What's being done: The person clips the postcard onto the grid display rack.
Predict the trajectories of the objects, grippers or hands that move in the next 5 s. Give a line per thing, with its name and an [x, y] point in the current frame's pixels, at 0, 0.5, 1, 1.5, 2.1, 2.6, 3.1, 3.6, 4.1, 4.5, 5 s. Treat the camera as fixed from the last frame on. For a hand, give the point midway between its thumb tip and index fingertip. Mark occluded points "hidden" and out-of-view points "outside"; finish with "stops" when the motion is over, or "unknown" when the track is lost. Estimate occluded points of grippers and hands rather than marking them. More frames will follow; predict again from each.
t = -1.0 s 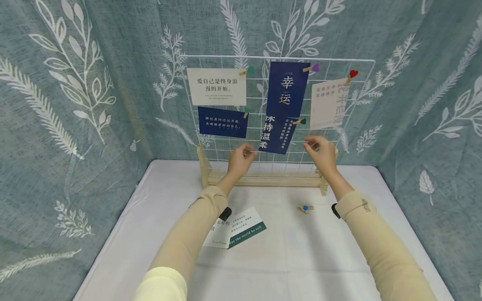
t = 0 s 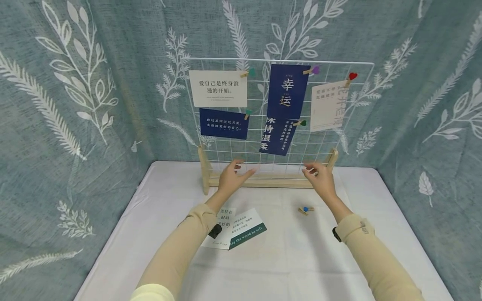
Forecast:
left hand: [240, 165] [233, 176] [222, 185] [211, 198] [204, 214] [205, 220] stops
right hand: [292, 167] [293, 181] [295, 194] [298, 205] [300, 212] [301, 214] [302, 214] [302, 214] [302, 213] [299, 211] [296, 210]

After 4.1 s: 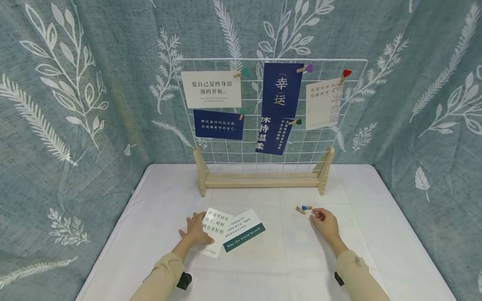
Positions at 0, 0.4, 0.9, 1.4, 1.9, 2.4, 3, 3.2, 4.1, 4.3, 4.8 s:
white postcard with dark Chinese text: [215, 232] [215, 232] [216, 230] [216, 229] [216, 224] [214, 217] [219, 215] [220, 214] [225, 208] [225, 207] [228, 205]
left hand: [200, 225] [201, 225] [200, 225] [200, 222] [199, 219] [199, 213] [204, 211] [205, 211] [210, 206] stops
right hand: [300, 212] [297, 210] [294, 209] [290, 207] [288, 206] [288, 207] [287, 209] [287, 209] [288, 208] [289, 208] [292, 204]

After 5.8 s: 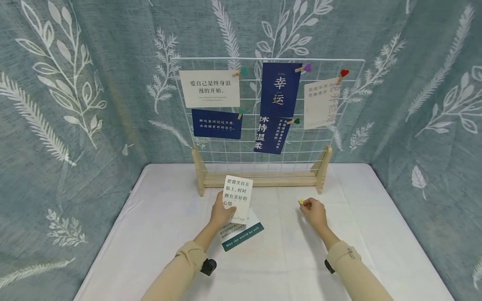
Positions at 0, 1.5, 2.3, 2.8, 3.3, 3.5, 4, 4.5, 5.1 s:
white postcard with dark Chinese text: [236, 199] [261, 196] [272, 189] [284, 180] [290, 172] [297, 170] [304, 157] [303, 154] [305, 151]
wooden clip with yellow heart: [303, 202] [306, 198] [307, 192] [311, 189] [321, 179] [326, 175] [333, 147] [330, 134] [328, 132]
left hand: [222, 197] [240, 199] [250, 190] [258, 183] [266, 178] [270, 177] [278, 167] [279, 164] [282, 161]
right hand: [292, 204] [293, 196] [297, 191] [302, 188] [308, 179] [313, 173] [321, 147] [320, 134] [319, 131]

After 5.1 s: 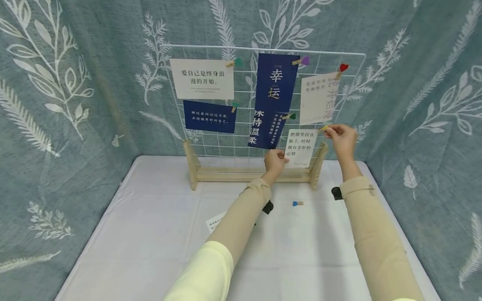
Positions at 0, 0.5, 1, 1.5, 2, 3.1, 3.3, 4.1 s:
left hand: [277, 157] [276, 158] [276, 158] [273, 154] [275, 153] [274, 154] [273, 155] [267, 155]

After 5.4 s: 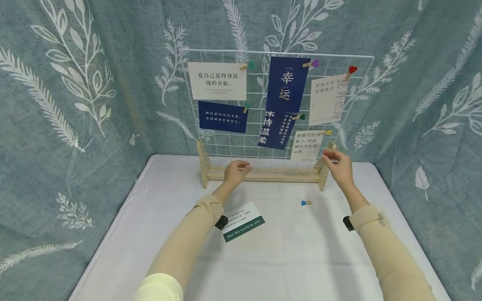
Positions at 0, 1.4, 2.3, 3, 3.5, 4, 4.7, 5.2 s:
left hand: [243, 164] [223, 195] [217, 213] [216, 218] [218, 220] stops
right hand: [311, 153] [295, 188] [294, 200] [295, 199] [297, 199] stops

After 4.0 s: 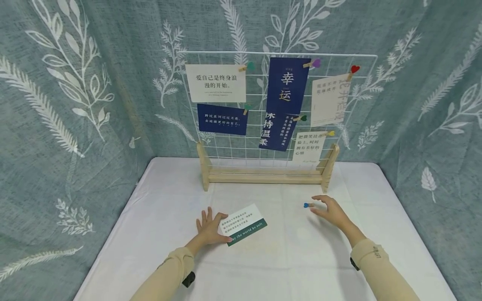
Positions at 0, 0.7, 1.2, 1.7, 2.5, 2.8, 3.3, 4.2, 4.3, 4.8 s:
white postcard with green stripe: [242, 224] [242, 223] [242, 222] [244, 222] [240, 222] [238, 220] [237, 215] [237, 208] [236, 208] [236, 200]
left hand: [219, 225] [219, 225] [221, 223] [221, 222] [217, 220] [216, 217] [214, 211] [213, 203] [211, 201] [208, 196]

